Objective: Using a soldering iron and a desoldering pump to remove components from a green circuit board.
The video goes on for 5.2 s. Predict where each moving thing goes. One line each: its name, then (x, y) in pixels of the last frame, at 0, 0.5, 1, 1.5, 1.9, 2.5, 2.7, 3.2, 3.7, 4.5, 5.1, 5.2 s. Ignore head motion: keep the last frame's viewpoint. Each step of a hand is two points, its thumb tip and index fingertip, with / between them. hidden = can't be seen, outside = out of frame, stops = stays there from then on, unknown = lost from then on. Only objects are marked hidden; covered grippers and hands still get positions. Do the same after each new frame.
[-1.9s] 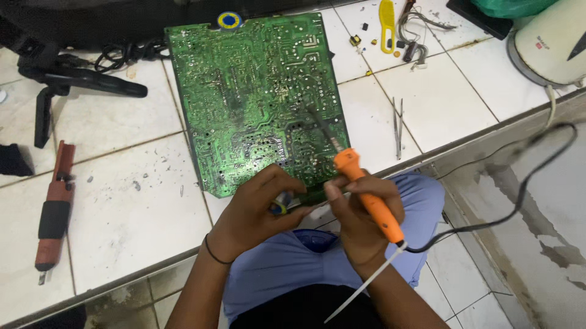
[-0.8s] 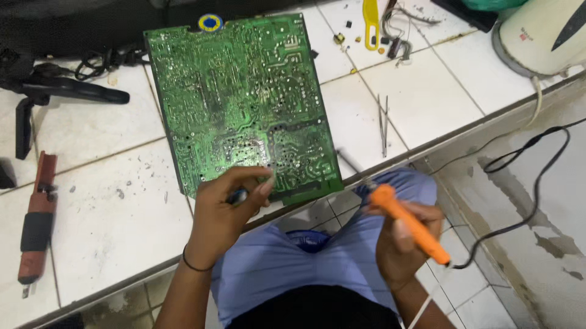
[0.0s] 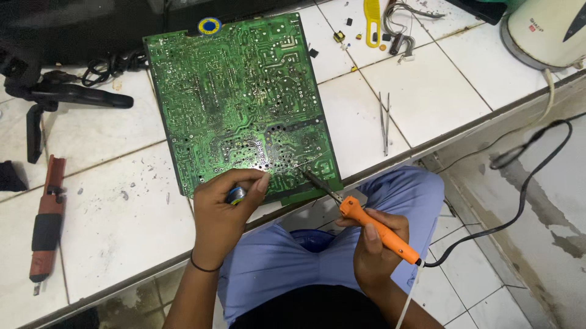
orange soldering iron: (364, 219) (360, 222) (358, 219) (360, 216) (361, 216) (360, 215) (360, 215) (360, 215) (371, 212) (361, 218) (347, 234) (345, 234)
small solder wire spool: (235, 195) (236, 196) (220, 213) (225, 210) (225, 211) (234, 205) (235, 203) (248, 199) (236, 169) stops
left hand: (266, 181)/(266, 178) (267, 182)/(265, 180) (249, 196)/(250, 192) (251, 190)/(251, 186) (251, 190)/(251, 186) (259, 188)/(261, 185) (260, 185)/(263, 184) (271, 185)/(272, 184) (254, 145)/(254, 144) (249, 147)/(250, 144) stops
right hand: (371, 225)/(374, 216) (363, 225)/(366, 218) (363, 223)/(366, 217) (365, 221)/(368, 214) (366, 221)/(367, 213) (366, 222)/(370, 214) (366, 221)/(368, 213) (365, 221)/(368, 215) (382, 222)/(381, 208) (370, 227)/(372, 215) (352, 245)/(356, 233) (351, 245)/(355, 232)

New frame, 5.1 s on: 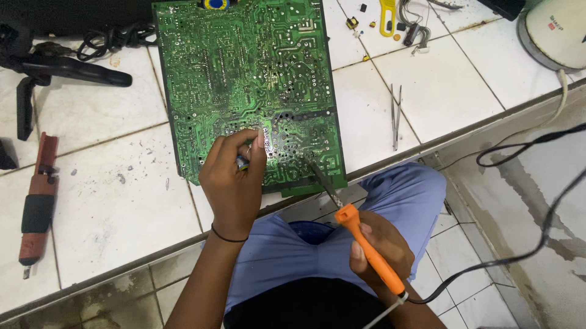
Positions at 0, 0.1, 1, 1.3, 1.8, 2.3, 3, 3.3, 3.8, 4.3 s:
orange soldering iron: (355, 231) (353, 232) (418, 187) (422, 186) (464, 181) (459, 161) (373, 105) (374, 83) (354, 85) (370, 115)
small solder wire spool: (242, 161) (241, 161) (243, 158) (218, 165) (205, 214) (162, 200) (228, 160) (239, 167) (230, 159) (237, 155)
left hand: (259, 138)/(260, 135) (259, 137)/(260, 134) (262, 132)/(259, 129) (235, 139)/(235, 140) (234, 203)/(236, 192) (158, 179)/(159, 180) (245, 138)/(245, 140) (250, 146)/(254, 148) (258, 143)/(255, 146) (255, 141)/(254, 143)
right hand: (360, 242)/(365, 231) (359, 242)/(364, 230) (404, 191)/(415, 189) (420, 196)/(432, 187) (470, 187)/(479, 185) (463, 167)/(473, 162) (388, 91)/(383, 100) (389, 67)/(384, 75) (367, 69)/(362, 78) (389, 101)/(382, 110)

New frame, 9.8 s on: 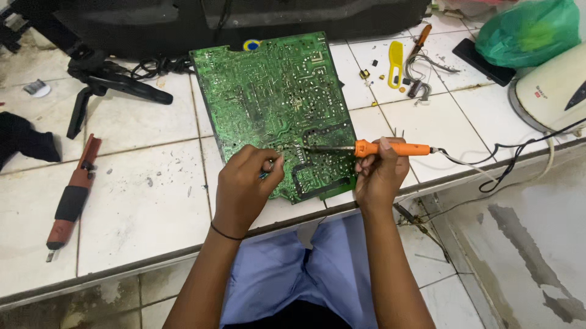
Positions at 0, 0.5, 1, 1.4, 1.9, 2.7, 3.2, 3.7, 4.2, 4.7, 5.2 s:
small solder wire spool: (264, 173) (266, 171) (270, 164) (274, 159) hidden hidden (269, 160) (272, 161) hidden hidden hidden
left hand: (279, 158)/(278, 159) (281, 156)/(278, 155) (282, 151)/(279, 153) (284, 149)/(282, 149) (287, 147)/(284, 147) (286, 148)/(279, 146) (278, 147)/(276, 149) (281, 150)/(280, 150) (278, 144)/(274, 145) (280, 145)/(275, 144) (286, 146)/(281, 144)

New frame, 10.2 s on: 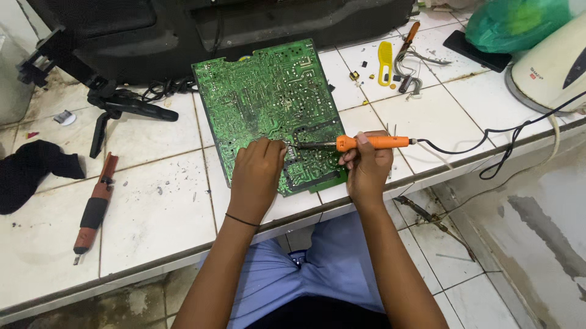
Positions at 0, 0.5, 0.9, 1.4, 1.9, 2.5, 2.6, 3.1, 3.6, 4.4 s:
orange soldering iron: (353, 143) (371, 136) (339, 133) (307, 148) (350, 127) (382, 119) (372, 129) (358, 149) (354, 150) (351, 152)
small solder wire spool: hidden (252, 162) (248, 167) (255, 174) (255, 174) (254, 173) (253, 172) (253, 183) (247, 196) (251, 195)
left hand: (284, 150)/(280, 148) (261, 148)/(256, 138) (252, 157)/(248, 143) (264, 165)/(258, 150) (292, 170)/(291, 162) (274, 159)/(271, 153) (272, 158)/(270, 155) (271, 171)/(269, 170) (266, 188)/(265, 188) (268, 186)/(269, 185)
right hand: (361, 132)/(362, 137) (379, 134)/(383, 127) (317, 146)/(329, 137) (284, 163)/(303, 156) (323, 138)/(344, 141) (402, 134)/(389, 123) (398, 132)/(387, 121) (381, 139)/(373, 145) (373, 139)/(367, 146) (370, 141)/(365, 147)

